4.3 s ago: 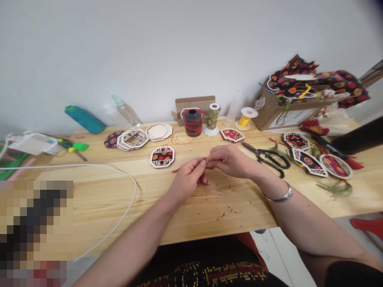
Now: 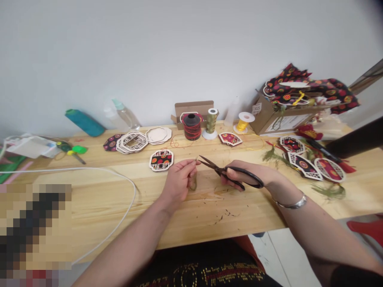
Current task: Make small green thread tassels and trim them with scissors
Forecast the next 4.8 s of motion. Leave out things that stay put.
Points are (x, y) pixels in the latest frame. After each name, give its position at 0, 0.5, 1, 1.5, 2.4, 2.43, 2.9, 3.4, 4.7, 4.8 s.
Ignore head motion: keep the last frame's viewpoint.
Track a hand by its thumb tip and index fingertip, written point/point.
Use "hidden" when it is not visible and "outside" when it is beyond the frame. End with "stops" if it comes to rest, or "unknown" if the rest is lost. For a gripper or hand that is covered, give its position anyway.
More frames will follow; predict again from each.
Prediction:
black scissors: (230, 174) (226, 173) (226, 174) (226, 173) (225, 171) (225, 171) (248, 148) (261, 159) (256, 151) (256, 153)
small green thread bundle: (194, 177) (194, 178) (194, 179) (193, 179) (194, 179) (194, 179) (194, 176) (194, 176) (199, 170) (199, 170)
left hand: (199, 161)/(200, 163) (202, 164)/(204, 166) (203, 165)/(205, 167) (203, 165)/(205, 167) (203, 165)/(204, 167) (202, 165)/(204, 167) (201, 163)/(203, 165) (200, 162)/(202, 164) (203, 165)/(206, 168) (203, 166)/(205, 169)
right hand: (227, 172)/(228, 187) (220, 171)/(222, 185) (219, 174)/(223, 185) (218, 175)/(225, 184) (218, 175)/(230, 182) (218, 175)/(229, 182) (239, 148)/(252, 154) (247, 161)/(251, 163) (256, 149)/(263, 154) (254, 145)/(257, 148)

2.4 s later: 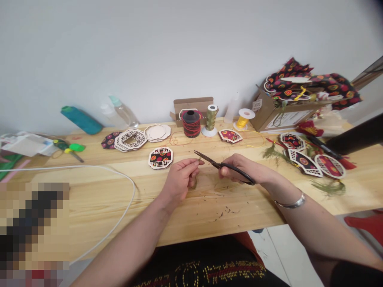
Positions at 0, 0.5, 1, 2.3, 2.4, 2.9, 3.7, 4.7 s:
black scissors: (225, 167) (248, 144) (261, 155) (256, 148) (256, 149) (259, 149) stops
small green thread bundle: (193, 176) (194, 174) (194, 173) (198, 167) (198, 167) (198, 169) (194, 172) (194, 173)
right hand: (218, 172)/(229, 179) (239, 145)/(252, 150) (247, 158)/(251, 160) (256, 146)/(263, 151) (254, 141)/(257, 145) (239, 144)/(238, 145) (202, 169)/(203, 174) (200, 174)/(202, 177)

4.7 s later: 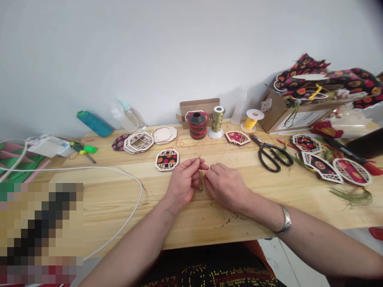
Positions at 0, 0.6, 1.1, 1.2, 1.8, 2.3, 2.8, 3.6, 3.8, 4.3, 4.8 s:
small green thread bundle: (200, 176) (202, 171) (207, 168) (208, 167) (211, 165) (209, 161) (203, 162) (203, 156) (203, 152) (211, 166) (210, 165)
left hand: (203, 160)/(204, 162) (206, 162)/(208, 166) (212, 167)/(213, 174) (211, 166)/(214, 173) (213, 167)/(217, 170) (211, 168)/(215, 168) (205, 162)/(204, 163) (194, 157)/(194, 157) (191, 155)/(191, 156) (176, 153)/(192, 153) (208, 163)/(214, 155)
right hand: (207, 177)/(208, 180) (208, 162)/(206, 160) (209, 165)/(210, 166) (209, 163)/(211, 166) (211, 160)/(214, 164) (214, 153)/(209, 154) (210, 164)/(199, 155) (217, 151)/(219, 157) (220, 147)/(223, 153) (220, 147)/(222, 153) (213, 160)/(213, 166)

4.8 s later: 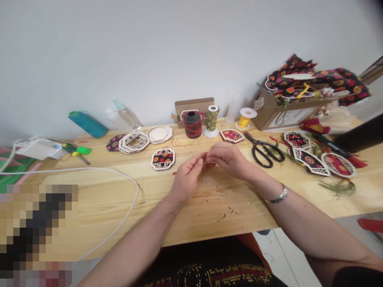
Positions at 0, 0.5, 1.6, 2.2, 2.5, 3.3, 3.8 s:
small green thread bundle: (205, 163) (207, 163) (197, 159) (196, 159) (200, 173) (193, 200) (200, 199)
left hand: (204, 161)/(209, 153) (209, 163)/(212, 166) (200, 158)/(202, 163) (199, 157)/(201, 161) (205, 158)/(207, 163) (194, 204)/(197, 208) (206, 195)/(209, 198)
right hand: (208, 157)/(209, 164) (209, 157)/(209, 164) (202, 132)/(201, 124) (205, 110)/(206, 106) (209, 99)/(204, 102) unknown

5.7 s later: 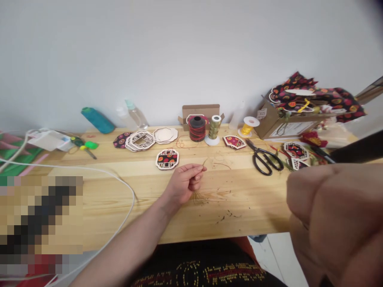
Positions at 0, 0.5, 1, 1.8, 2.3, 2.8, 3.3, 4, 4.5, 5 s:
black scissors: (263, 157) (263, 157) (263, 157) (263, 157) (263, 157) (258, 155) (258, 155) (239, 175) (232, 176) (231, 176)
left hand: (204, 168)/(205, 170) (206, 168)/(203, 174) (205, 169)/(205, 171) (209, 172)/(210, 176) (211, 172)/(212, 174) (204, 167)/(204, 169) (204, 166)/(203, 168) (198, 162)/(197, 164) (204, 166)/(204, 168) (205, 167)/(205, 169)

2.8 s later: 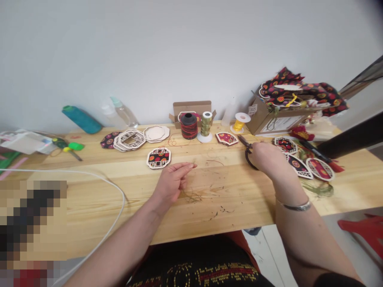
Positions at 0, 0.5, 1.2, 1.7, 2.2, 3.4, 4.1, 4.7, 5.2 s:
black scissors: (249, 151) (249, 150) (225, 170) (219, 172) (219, 172) (227, 177) (245, 154) (249, 155) (249, 155)
small green thread bundle: (194, 166) (193, 164) (188, 161) (194, 164) (195, 166) (190, 161) stops
left hand: (195, 164)/(196, 166) (195, 164)/(195, 166) (189, 160)/(189, 161) (195, 164)/(196, 165) (196, 165)/(197, 166) (190, 160)/(190, 162) stops
right hand: (252, 151)/(253, 152) (254, 152)/(257, 154) (218, 172)/(218, 185) (212, 172)/(218, 188) (213, 172)/(218, 187) (220, 191)/(224, 186) (246, 155)/(254, 155) (202, 185)/(205, 191) (210, 174)/(207, 176)

